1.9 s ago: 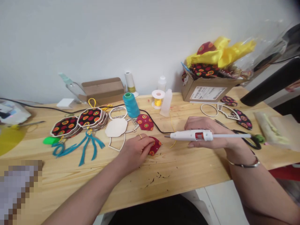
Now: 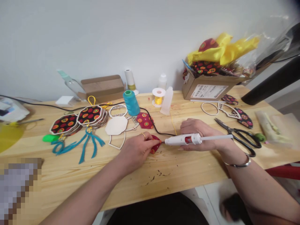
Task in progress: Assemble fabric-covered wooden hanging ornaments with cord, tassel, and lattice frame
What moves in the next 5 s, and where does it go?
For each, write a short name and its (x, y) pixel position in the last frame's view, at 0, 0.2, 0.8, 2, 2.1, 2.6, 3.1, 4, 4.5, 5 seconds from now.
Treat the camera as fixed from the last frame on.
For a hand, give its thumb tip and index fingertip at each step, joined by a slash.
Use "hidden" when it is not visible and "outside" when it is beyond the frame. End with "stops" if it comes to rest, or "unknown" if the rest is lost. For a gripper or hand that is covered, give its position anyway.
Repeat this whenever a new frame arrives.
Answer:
white hot glue gun: (185, 139) (188, 138) (195, 119) (190, 118) stops
fabric-covered fan-shaped wooden panel: (154, 144) (154, 145) (154, 144) (148, 144) (148, 144) (148, 144) (149, 147) (149, 148) (149, 148) (152, 147)
left hand: (150, 145)/(160, 145) (151, 145)/(160, 145) (151, 147)/(160, 147) (140, 130)/(143, 127) (140, 130)/(143, 129) (142, 135)/(144, 136) (140, 142)/(136, 145) (141, 140)/(138, 145) (144, 139)/(142, 140) (155, 156)/(153, 134)
right hand: (180, 150)/(193, 145) (182, 149)/(193, 144) (187, 124)/(199, 126) (181, 129)/(175, 120) (166, 138)/(162, 134) (155, 150)/(154, 136) (164, 134)/(162, 138) (159, 136)/(156, 139) (156, 139)/(153, 137) (157, 136)/(152, 128)

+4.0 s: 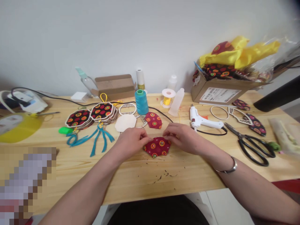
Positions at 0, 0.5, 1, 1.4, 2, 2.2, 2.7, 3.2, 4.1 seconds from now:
fabric-covered fan-shaped wooden panel: (157, 147) (157, 147) (160, 146) (160, 145) (160, 144) (160, 144) (160, 144) (155, 125) (155, 126)
left hand: (149, 138)/(146, 143) (152, 138)/(149, 139) (163, 155)/(161, 133) (160, 152)/(160, 132) (161, 151)/(159, 126) (161, 154)/(158, 125) (161, 151)/(159, 123) (160, 135)/(152, 116) (162, 136)/(155, 117)
right hand: (168, 136)/(165, 138) (164, 139)/(162, 137) (166, 136)/(161, 128) (168, 133)/(162, 128) (169, 133)/(162, 127) (169, 133)/(162, 128) (169, 132)/(163, 126) (172, 121)/(160, 122) (159, 146)/(154, 126)

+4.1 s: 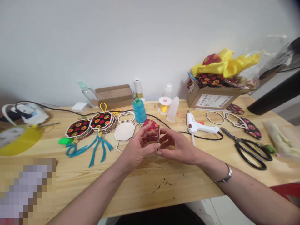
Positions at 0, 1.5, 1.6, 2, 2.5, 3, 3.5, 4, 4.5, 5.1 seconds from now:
fabric-covered fan-shaped wooden panel: (152, 134) (158, 153) stops
red patterned fabric piece: (151, 127) (151, 127) (151, 127) (149, 126) (145, 137) (144, 140) (144, 141) (139, 135) (146, 141) (146, 146)
translucent white glue tube: (173, 109) (173, 109) (173, 109) (173, 109) (173, 109) (172, 110) (178, 105) (176, 134) (170, 143) (161, 144)
left hand: (159, 143)/(152, 124) (146, 139)/(149, 138) (144, 138)/(147, 138) (144, 138)/(148, 139) (143, 126)/(154, 135) (150, 132)/(150, 133) (150, 133)/(151, 134) (141, 128)/(143, 128) (151, 135)/(153, 134) (149, 138)/(152, 137)
right hand: (157, 153)/(151, 134) (160, 144)/(157, 135) (161, 138)/(159, 136) (152, 135)/(154, 137) (153, 136)/(151, 139) (171, 115)/(174, 106) (173, 109)/(171, 106) (175, 135)/(163, 132) (187, 170)/(163, 125) (171, 145)/(158, 139)

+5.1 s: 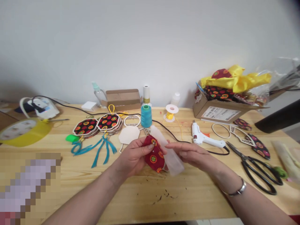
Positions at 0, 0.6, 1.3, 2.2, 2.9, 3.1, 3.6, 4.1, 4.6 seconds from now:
red patterned fabric piece: (154, 154) (158, 163) (148, 144) (141, 188) (142, 187) (142, 188) (144, 185) (146, 187) (147, 188)
translucent white glue tube: (168, 153) (169, 159) (183, 157) (173, 142) (170, 145) (170, 145) (180, 138) (174, 141) (173, 142)
left hand: (157, 146)/(160, 145) (163, 155)/(166, 157) (149, 136)/(153, 135) (148, 185)/(150, 202) (148, 183)/(148, 198) (148, 183)/(149, 198) (148, 179)/(152, 193) (150, 180)/(153, 193) (149, 183)/(152, 195)
right hand: (178, 156)/(164, 147) (177, 155)/(166, 154) (184, 145)/(178, 136) (164, 151)/(165, 149) (161, 154)/(163, 151) (161, 154)/(163, 152) (170, 146)/(171, 143) (166, 151)/(168, 146) (165, 151)/(166, 149)

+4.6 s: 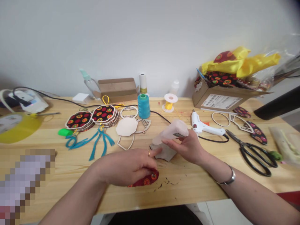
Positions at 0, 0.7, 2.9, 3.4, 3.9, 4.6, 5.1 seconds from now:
fabric-covered fan-shaped wooden panel: (164, 151) (164, 151) hidden (163, 147) (163, 147) (162, 144) (162, 145)
red patterned fabric piece: (146, 178) (149, 179) hidden (150, 176) (150, 176) (146, 172) (145, 173)
translucent white glue tube: (172, 132) (170, 135) (186, 126) (186, 133) (187, 132) (186, 134) (183, 137)
right hand: (164, 141)/(165, 139) (163, 145)/(162, 143) (178, 136)/(180, 135) (179, 142)/(181, 140) (181, 142)/(184, 140) (177, 147)/(178, 142) (175, 150)/(175, 144)

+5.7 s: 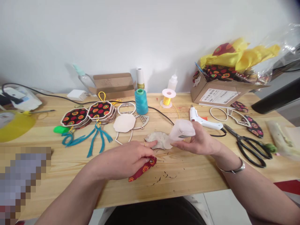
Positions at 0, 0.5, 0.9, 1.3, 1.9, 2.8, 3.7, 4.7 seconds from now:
red patterned fabric piece: (143, 168) (144, 168) (139, 162) (138, 162) (138, 162) (138, 161) (145, 143) (152, 138)
translucent white glue tube: (180, 132) (181, 131) (181, 130) (173, 133) (174, 132) (181, 125) (188, 101) (182, 92)
left hand: (148, 159)/(149, 171) (149, 158)/(149, 170) (146, 152)/(148, 165) (145, 151)/(144, 164) (145, 151)/(142, 164) (145, 151)/(145, 165) (153, 132)/(155, 138) (151, 133)/(155, 126)
right hand: (173, 144)/(174, 139) (173, 145)/(173, 139) (169, 144)/(169, 137) (162, 147)/(162, 140) (164, 146)/(163, 139) (172, 137)/(174, 129) (196, 105)/(195, 100) (176, 98)/(180, 94)

